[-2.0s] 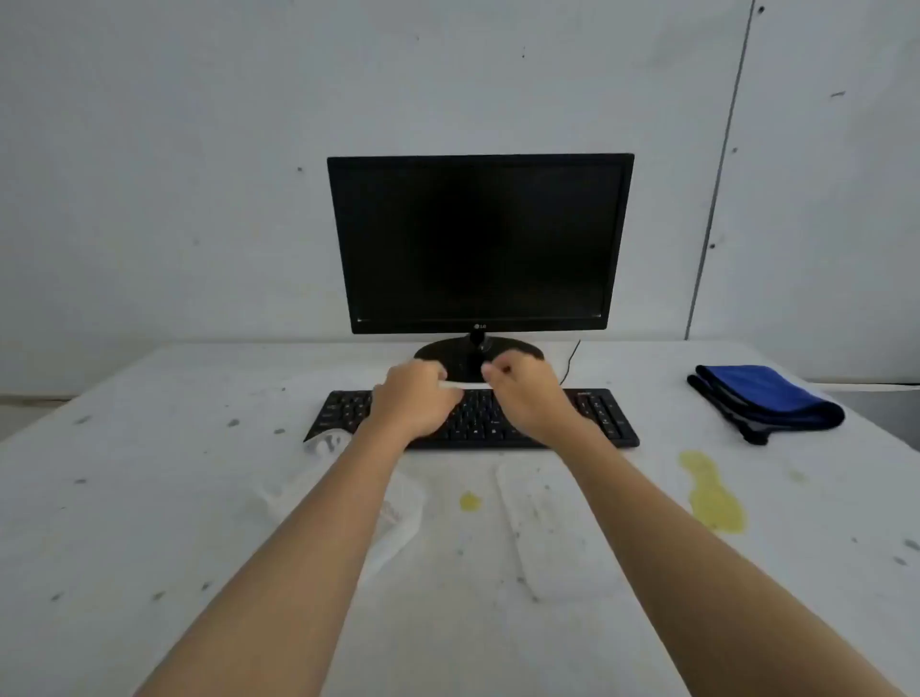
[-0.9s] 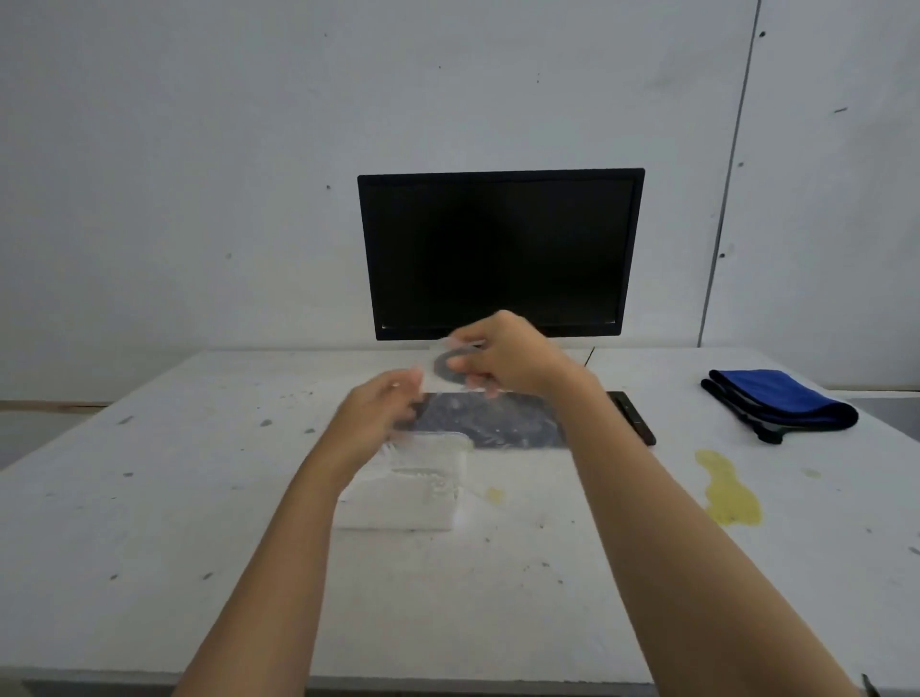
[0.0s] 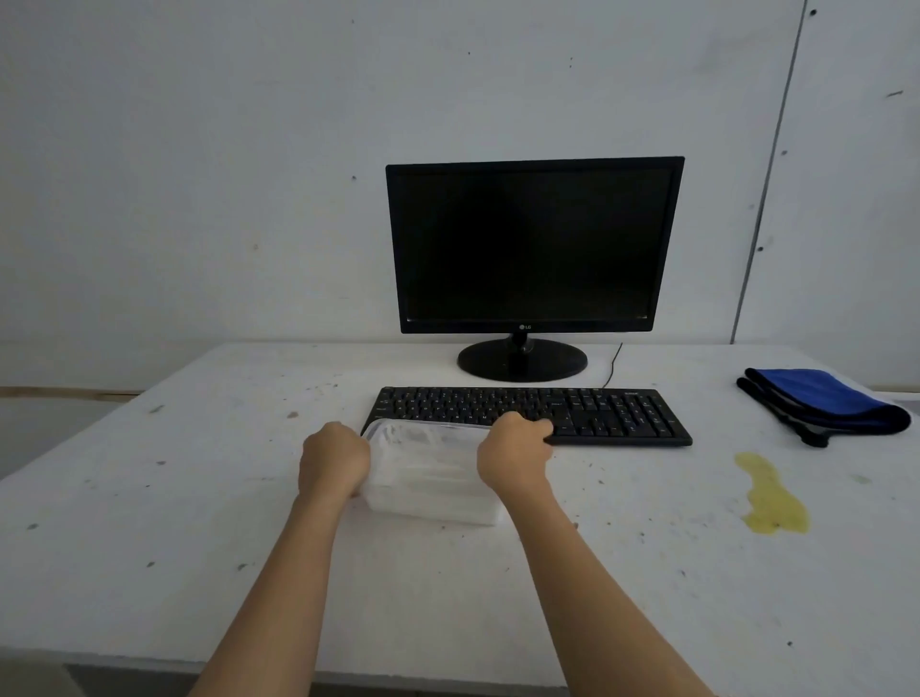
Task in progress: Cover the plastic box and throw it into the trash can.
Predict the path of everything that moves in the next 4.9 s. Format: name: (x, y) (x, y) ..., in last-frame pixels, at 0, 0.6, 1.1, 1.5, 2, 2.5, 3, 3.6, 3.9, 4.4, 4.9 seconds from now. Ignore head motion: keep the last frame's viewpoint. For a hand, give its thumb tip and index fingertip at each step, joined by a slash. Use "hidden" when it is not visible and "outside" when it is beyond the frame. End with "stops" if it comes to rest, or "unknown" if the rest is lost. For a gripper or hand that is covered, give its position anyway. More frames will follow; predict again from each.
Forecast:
clear plastic box: (428, 479) (419, 475) (420, 474) (412, 475) (414, 478) (418, 476) (419, 415) outside outside outside outside
clear plastic lid: (428, 453) (419, 447) (423, 452) (412, 453) (414, 455) (419, 456) (418, 399) outside outside outside outside
left hand: (347, 441)/(354, 448) (328, 429)/(348, 458) (370, 438)/(379, 397) (391, 427)/(385, 410) (381, 429)/(385, 408) (349, 442)/(356, 461) (359, 388)/(352, 382) outside outside outside outside
right hand: (499, 455)/(501, 441) (490, 430)/(482, 436) (485, 445)/(480, 431) (426, 445)/(467, 412) (432, 427)/(456, 423) (495, 452)/(486, 453) (489, 382)/(485, 380) (26, 667)/(32, 650) outside outside outside

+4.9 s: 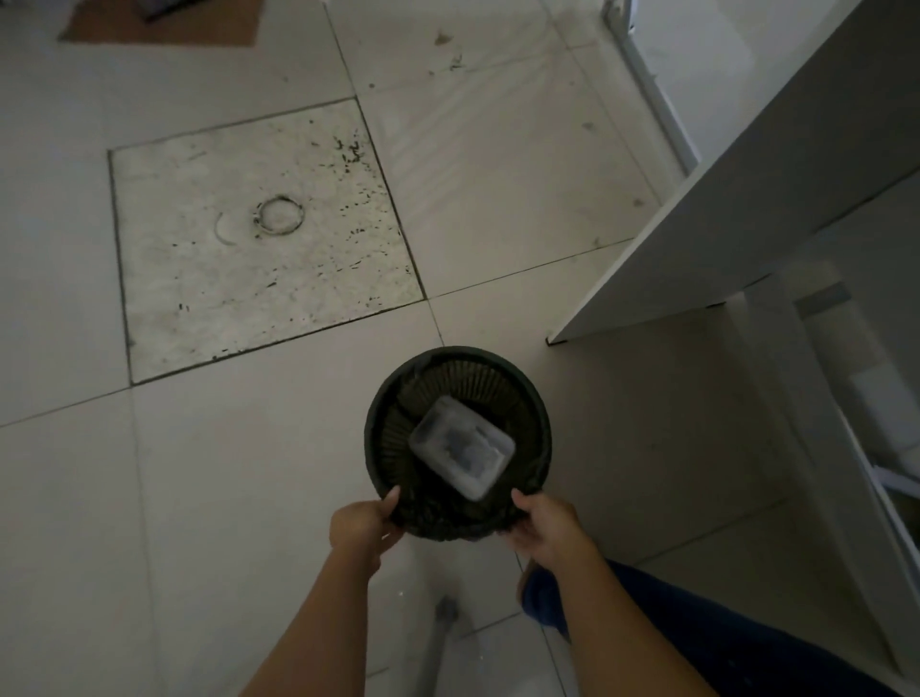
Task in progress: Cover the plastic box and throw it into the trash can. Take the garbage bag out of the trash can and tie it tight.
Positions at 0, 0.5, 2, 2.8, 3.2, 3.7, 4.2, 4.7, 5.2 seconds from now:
black garbage bag: (457, 443) (466, 436) (483, 419) (471, 410) (469, 399) (478, 415) (478, 417) (476, 401) (490, 397)
left hand: (403, 498)/(404, 508) (405, 484)/(405, 485) (434, 454)/(442, 484) (448, 473)/(433, 490) (458, 467)/(465, 475) (430, 482)/(431, 489) (402, 443)/(401, 429) (391, 357)/(409, 356) (408, 349)/(406, 347)
right hand: (508, 497)/(508, 493) (512, 507)/(510, 501) (503, 482)/(511, 488) (496, 481)/(504, 469) (490, 459)/(474, 459) (518, 456)/(508, 461) (546, 475)/(540, 459) (564, 393)/(560, 394) (589, 390)/(582, 380)

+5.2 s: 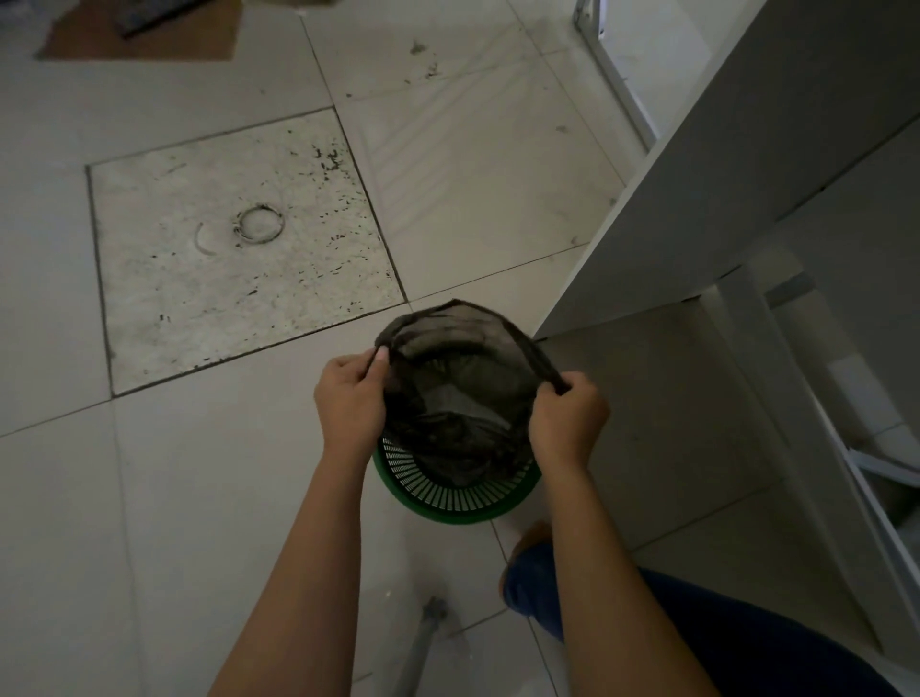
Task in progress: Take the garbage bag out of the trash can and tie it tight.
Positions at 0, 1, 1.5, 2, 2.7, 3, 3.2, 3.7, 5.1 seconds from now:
black garbage bag: (460, 391) (431, 333) (466, 380) (449, 407) (456, 454) (445, 467) (432, 461) (494, 352) (465, 434)
left hand: (377, 346)/(377, 344) (446, 405)/(443, 391) (500, 451)/(486, 391) (470, 418)/(448, 377) (456, 430)/(464, 411) (463, 445)/(452, 440) (442, 438)/(448, 436) (460, 357)/(483, 355) (455, 372)/(471, 380)
right hand: (556, 380)/(551, 371) (412, 343)/(397, 331) (489, 383)/(514, 362) (440, 395)/(439, 382) (487, 442)/(451, 357) (527, 428)/(518, 429) (522, 425)/(517, 423) (472, 421)/(460, 429) (476, 408)/(463, 380)

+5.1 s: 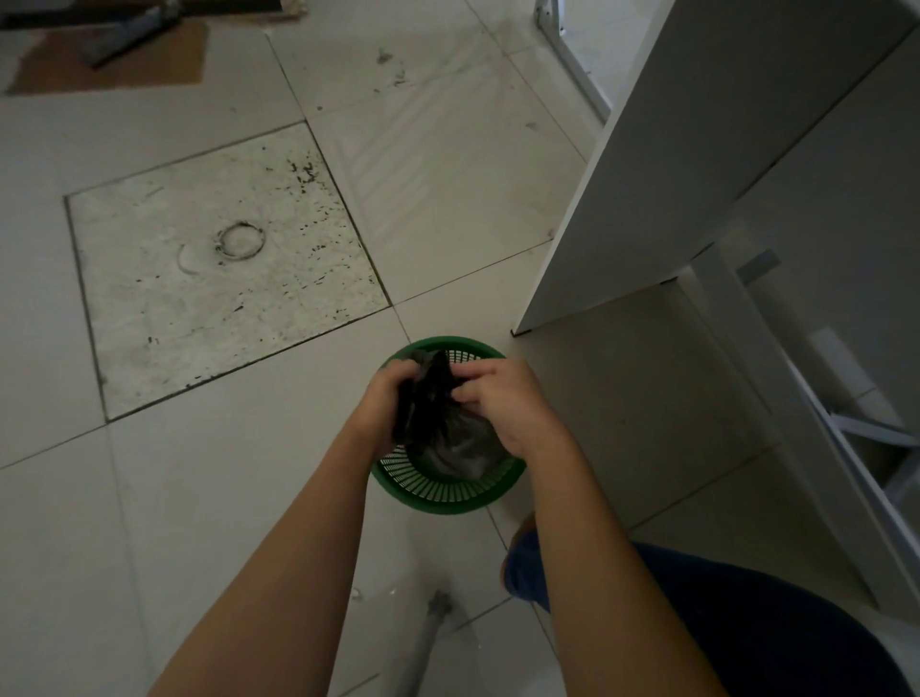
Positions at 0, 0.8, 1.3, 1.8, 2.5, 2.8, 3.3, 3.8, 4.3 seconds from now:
black garbage bag: (448, 424) (448, 443) (443, 447) (466, 465) (443, 442) (451, 420) (454, 434) (465, 540) (465, 540)
left hand: (433, 364)/(450, 371) (434, 394)/(442, 367) (447, 385)/(464, 383) (490, 362)/(488, 377) (474, 343)/(478, 350) (444, 352)/(450, 355) (423, 423)/(424, 412) (530, 341)/(490, 281) unknown
right hand: (456, 397)/(443, 371) (444, 397)/(440, 359) (467, 376)/(460, 376) (505, 374)/(511, 375) (449, 384)/(443, 387) (442, 410)/(461, 399) (484, 436)/(483, 416) (558, 352)/(597, 297) unknown

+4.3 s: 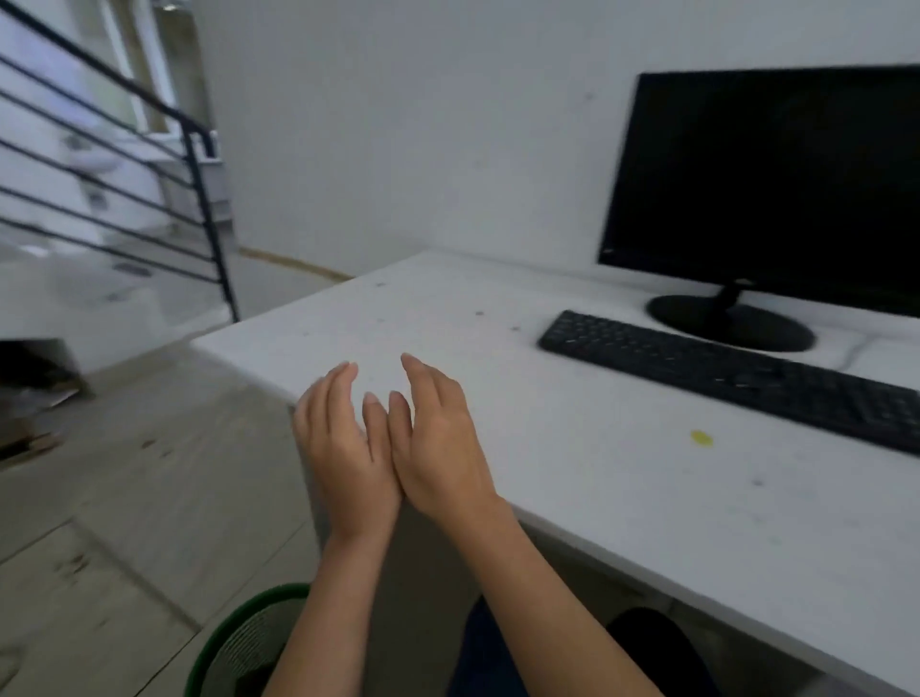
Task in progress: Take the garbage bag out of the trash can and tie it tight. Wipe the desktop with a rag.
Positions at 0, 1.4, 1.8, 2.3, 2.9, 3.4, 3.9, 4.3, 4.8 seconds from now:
blue and black rag: hidden outside (887, 374) (769, 437) (741, 442) outside outside outside outside
left hand: (368, 392)/(358, 367) (903, 425)/(906, 421) (672, 407)/(652, 376) (660, 410)/(649, 381) (638, 408)/(637, 375) (793, 447)/(772, 412) (818, 471)/(792, 431) (819, 471)/(796, 430) (807, 462)/(790, 424)
right hand: (391, 391)/(403, 349) outside outside (718, 401)/(712, 394) (684, 423)/(691, 398) outside outside outside outside

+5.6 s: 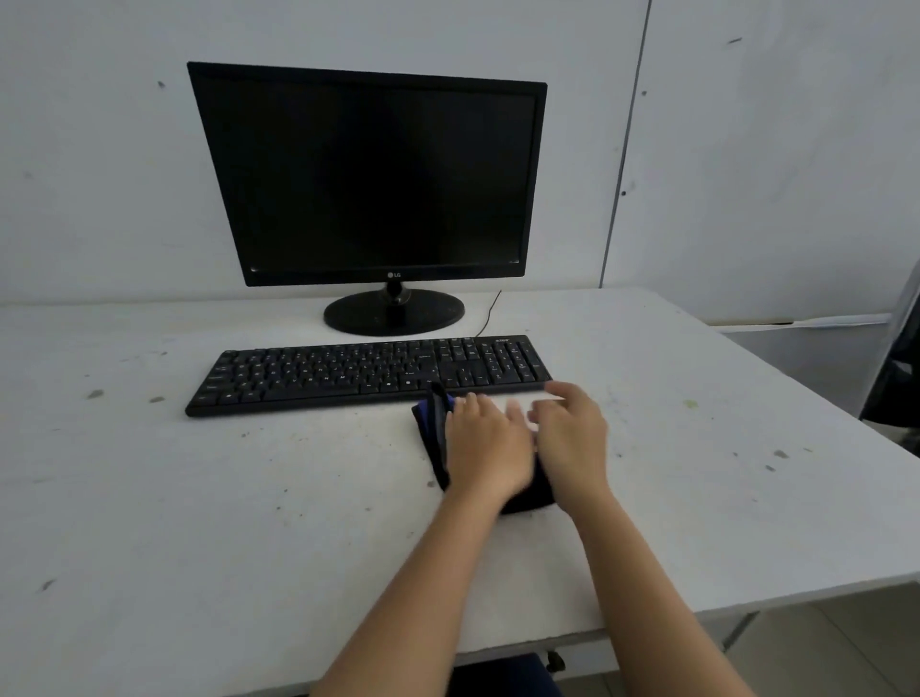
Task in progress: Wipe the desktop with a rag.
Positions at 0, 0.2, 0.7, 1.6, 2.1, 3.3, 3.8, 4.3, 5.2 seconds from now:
blue and black rag: (482, 450) (463, 453) (412, 477) (480, 473) (531, 476) (430, 504) (294, 520) (563, 453) (503, 484)
left hand: (502, 405)/(474, 406) (489, 423)/(443, 390) (452, 446)/(424, 407) (482, 417)/(498, 409) (363, 457)/(342, 423) (212, 481)/(192, 455) (212, 480)/(215, 496) (451, 436)/(430, 409) (448, 446)/(440, 417)
right hand: (543, 413)/(539, 386) (542, 412)/(534, 397) (517, 435)/(519, 433) (482, 397)/(468, 413) (512, 461)/(515, 481) (415, 489)/(382, 448) (274, 521)/(239, 484) (560, 440)/(527, 409) (487, 467)/(475, 435)

